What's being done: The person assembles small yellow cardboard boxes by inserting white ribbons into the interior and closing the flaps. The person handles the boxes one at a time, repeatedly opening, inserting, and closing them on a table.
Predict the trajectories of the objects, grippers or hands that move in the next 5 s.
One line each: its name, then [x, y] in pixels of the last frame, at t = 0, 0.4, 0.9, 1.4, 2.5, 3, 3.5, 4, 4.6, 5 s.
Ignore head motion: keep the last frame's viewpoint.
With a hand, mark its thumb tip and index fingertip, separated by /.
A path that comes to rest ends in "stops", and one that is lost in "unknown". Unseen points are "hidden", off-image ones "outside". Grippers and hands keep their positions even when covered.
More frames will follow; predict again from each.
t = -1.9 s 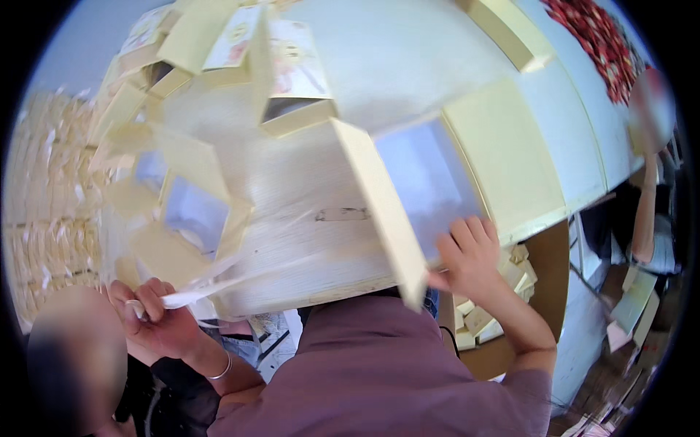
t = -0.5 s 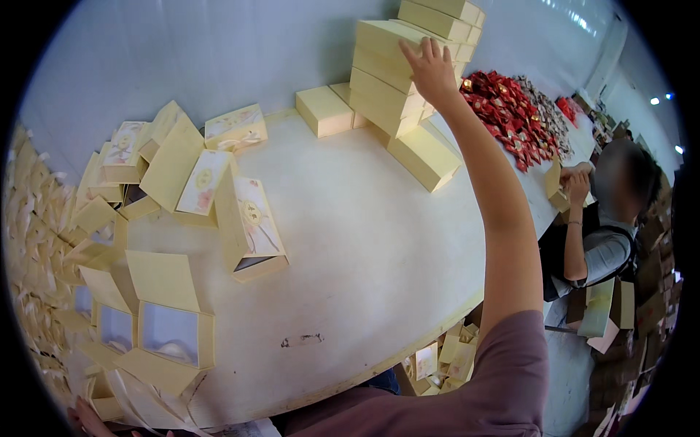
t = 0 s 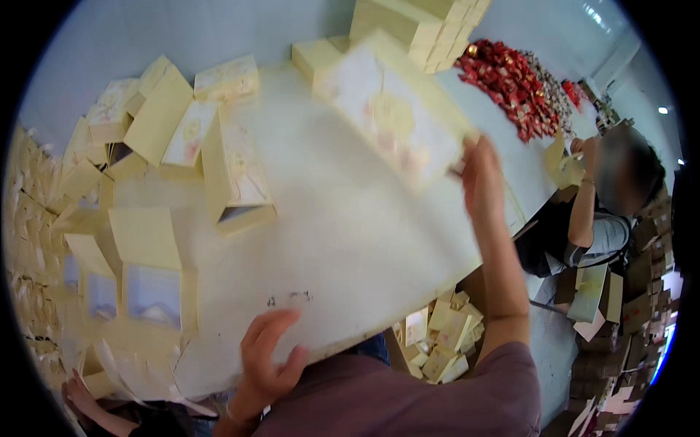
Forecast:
yellow cardboard gift box: [394, 111] [339, 254] [345, 260] [362, 250] [365, 282] [369, 264] [372, 266] [370, 271] [367, 266] [369, 265]
white satin ribbon: hidden hidden hidden [365, 254] [330, 273] [364, 250] [394, 191] [410, 215] [384, 178] [365, 225]
left hand: [300, 346]/[289, 316] [360, 265]/[340, 215] [297, 264]/[292, 214] [309, 285]/[314, 271] [287, 303]/[289, 283] [293, 305]/[294, 284] [307, 295]/[309, 279] [293, 299]/[294, 283] [318, 275]/[314, 258] [307, 281]/[307, 267]
right hand: [462, 140]/[454, 128] [380, 300]/[392, 273] [358, 312]/[380, 283] [455, 249]/[453, 238] [345, 239]/[345, 241] [372, 145]/[362, 141] [395, 158]/[387, 157] [350, 247]/[348, 249] [343, 237]/[335, 235] [328, 197]/[316, 195]

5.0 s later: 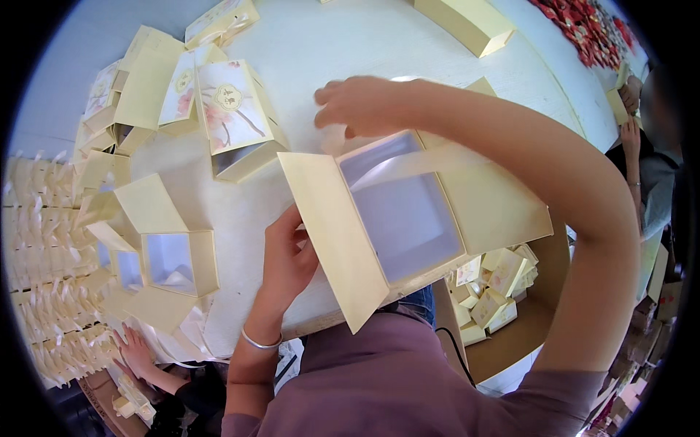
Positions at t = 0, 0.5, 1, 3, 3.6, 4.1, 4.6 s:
yellow cardboard gift box: [400, 210] [409, 208] [397, 210] [371, 260] [198, 246] [193, 256] [193, 256]
white satin ribbon: [399, 153] [485, 146] [404, 234] [253, 364] [212, 321] [195, 276] [195, 276]
left hand: [327, 229]/[327, 213] [330, 227]/[336, 216] [231, 240]/[240, 235] [165, 382]/[169, 379] [199, 370]/[205, 372] [243, 362]/[236, 354] [255, 345]/[251, 344]
right hand: [349, 122]/[334, 122] outside [444, 216]/[439, 217] [409, 321]/[402, 305] [245, 296]/[239, 284] outside outside

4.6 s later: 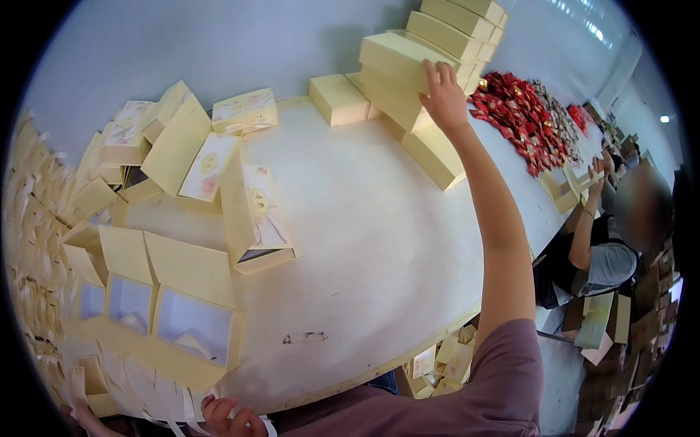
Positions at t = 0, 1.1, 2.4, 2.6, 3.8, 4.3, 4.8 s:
yellow cardboard gift box: [400, 61] [336, 326] [359, 304] stops
white satin ribbon: hidden hidden [358, 321] [382, 337] [492, 383] [467, 332] [394, 361]
left hand: [249, 411]/[248, 409] [346, 321]/[333, 273] [330, 366]/[309, 330] [372, 369]/[358, 323] [345, 428]/[364, 414] [394, 419]/[380, 362] [382, 386]/[386, 374]
right hand: [421, 92]/[428, 62] [368, 361]/[366, 340] [373, 299]/[366, 292] [400, 320]/[393, 311] [636, 303]/[642, 301] [441, 354]/[435, 355] [387, 384]/[386, 372]

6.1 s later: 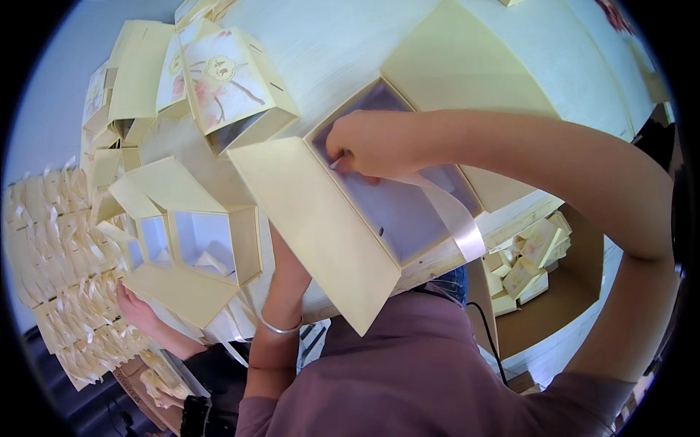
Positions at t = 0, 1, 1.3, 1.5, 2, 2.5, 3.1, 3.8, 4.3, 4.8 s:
yellow cardboard gift box: [392, 175] [389, 181] [389, 181] [389, 163] [397, 159] [381, 156] stops
white satin ribbon: [448, 213] [534, 101] [401, 138] [405, 185] [393, 146] [368, 135] [385, 140] stops
left hand: [324, 207]/[308, 170] [243, 183]/[244, 173] [328, 195]/[301, 163] [339, 208]/[321, 180] [340, 245]/[333, 219] [335, 250]/[316, 218] [325, 245]/[308, 218] [324, 247]/[309, 223] [343, 256]/[323, 224] [348, 258]/[323, 220]

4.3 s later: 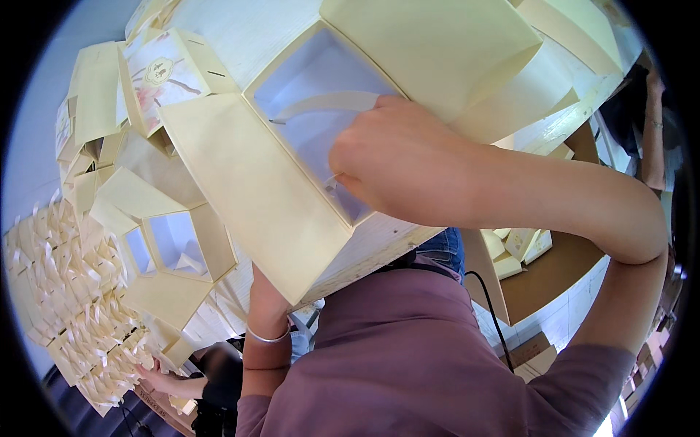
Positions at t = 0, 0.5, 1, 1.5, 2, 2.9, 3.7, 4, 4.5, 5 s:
yellow cardboard gift box: [330, 120] [328, 120] [326, 121] [304, 185] [304, 185] [231, 252] [161, 268] stops
white satin ribbon: [337, 102] [337, 105] [330, 97] [370, 182] [426, 157] [226, 369] [186, 275] stops
left hand: [315, 236]/[288, 205] [319, 238]/[287, 201] [335, 227]/[318, 196] [252, 303]/[252, 304] [284, 276]/[285, 278] [229, 382]/[222, 374] [311, 325]/[316, 325] [299, 341]/[307, 335] [299, 368]/[307, 354] [345, 203]/[278, 139]
right hand: [354, 175]/[372, 180] [360, 180]/[383, 185] [357, 180]/[347, 168] [388, 257]/[343, 208] [543, 168]/[567, 106] [309, 266]/[267, 264] [232, 21]/[177, 9] unknown

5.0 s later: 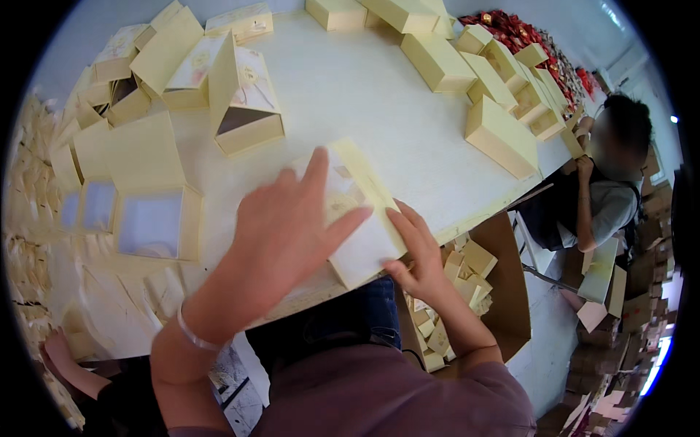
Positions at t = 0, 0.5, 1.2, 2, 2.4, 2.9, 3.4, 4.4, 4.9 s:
yellow cardboard gift box: [352, 213] [351, 204] [364, 177] [377, 176] stops
white satin ribbon: hidden hidden [364, 183] [367, 159] [416, 118] [460, 49] [521, 211] [453, 157] [374, 128]
left hand: [355, 213]/[323, 161] [329, 138]/[323, 113] [289, 180]/[277, 150] [348, 149]/[352, 123] [342, 121]/[339, 122] [279, 29]/[289, 48] [484, 298]/[499, 225] [426, 161]/[419, 166] [341, 121]/[339, 112]
right hand: [381, 262]/[393, 214] [377, 263]/[388, 216] [495, 175]/[499, 162] [387, 133]/[390, 135] [484, 137]/[481, 130] [657, 184]/[652, 147] [546, 141]/[514, 104] [498, 136]/[485, 105] [389, 142]/[379, 137]

